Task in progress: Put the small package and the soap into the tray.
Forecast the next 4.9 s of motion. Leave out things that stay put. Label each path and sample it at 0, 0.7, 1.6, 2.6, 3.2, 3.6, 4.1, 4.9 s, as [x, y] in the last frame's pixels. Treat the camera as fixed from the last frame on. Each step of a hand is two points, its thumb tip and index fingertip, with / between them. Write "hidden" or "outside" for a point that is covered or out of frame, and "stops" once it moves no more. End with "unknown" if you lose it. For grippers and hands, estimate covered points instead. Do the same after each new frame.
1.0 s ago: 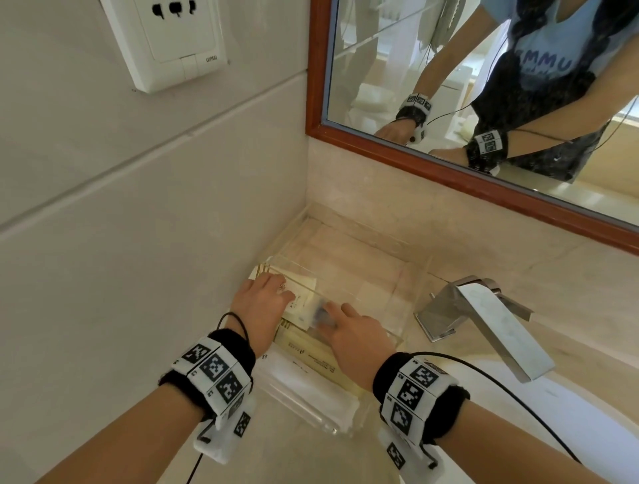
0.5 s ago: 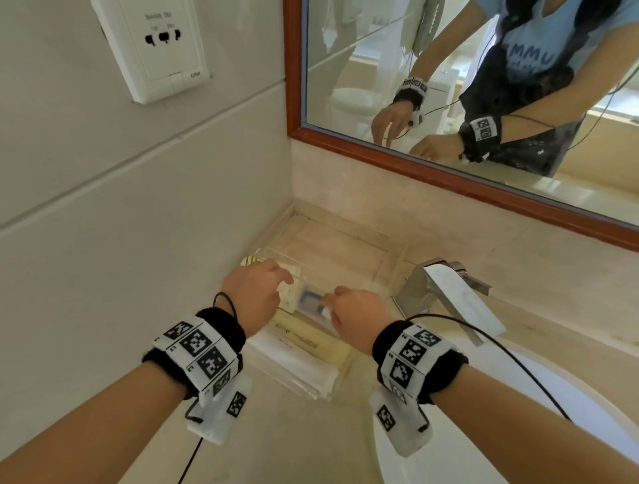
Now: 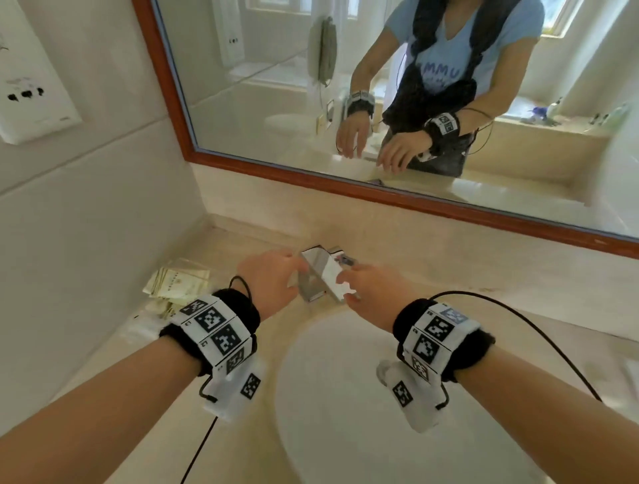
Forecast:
small round wrapped soap: hidden [634, 397] [609, 389] [516, 346] [249, 334] [145, 320] [154, 312] [179, 312]
small white package: hidden outside outside [569, 344] [291, 324] [195, 299] [203, 293] [212, 286]
left hand: [298, 281]/[308, 267] [600, 364]/[602, 345] [601, 386]/[606, 376] [518, 354]/[517, 332] [262, 343]/[258, 319] [155, 328]/[154, 307] [161, 316]/[162, 299] [183, 316]/[184, 297]
right hand: [345, 287]/[336, 278] outside/[637, 362] outside/[633, 358] [584, 364]/[550, 326] [315, 329]/[281, 304] [224, 302]/[195, 290] [239, 300]/[234, 290] [235, 318]/[225, 297]

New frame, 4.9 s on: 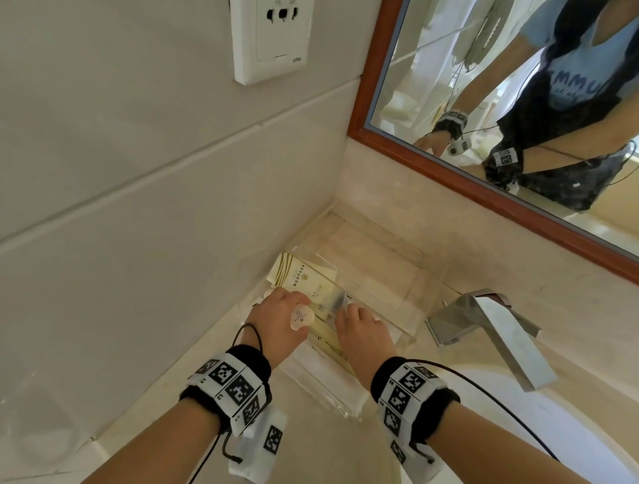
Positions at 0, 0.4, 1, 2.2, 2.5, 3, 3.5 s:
small white package: [347, 300] [361, 306] [370, 310] hidden hidden hidden [347, 331]
left hand: [308, 325]/[310, 300] [319, 322]/[310, 303] [289, 293]/[280, 266] [287, 287]/[293, 264] [281, 280]/[295, 255] [276, 281]/[292, 262] [325, 315]/[304, 296]
right hand: [361, 344]/[350, 312] [372, 337]/[361, 311] [375, 340]/[356, 302] [336, 324]/[331, 305] [332, 304]/[334, 289] [334, 307]/[334, 288] [338, 344]/[337, 309]

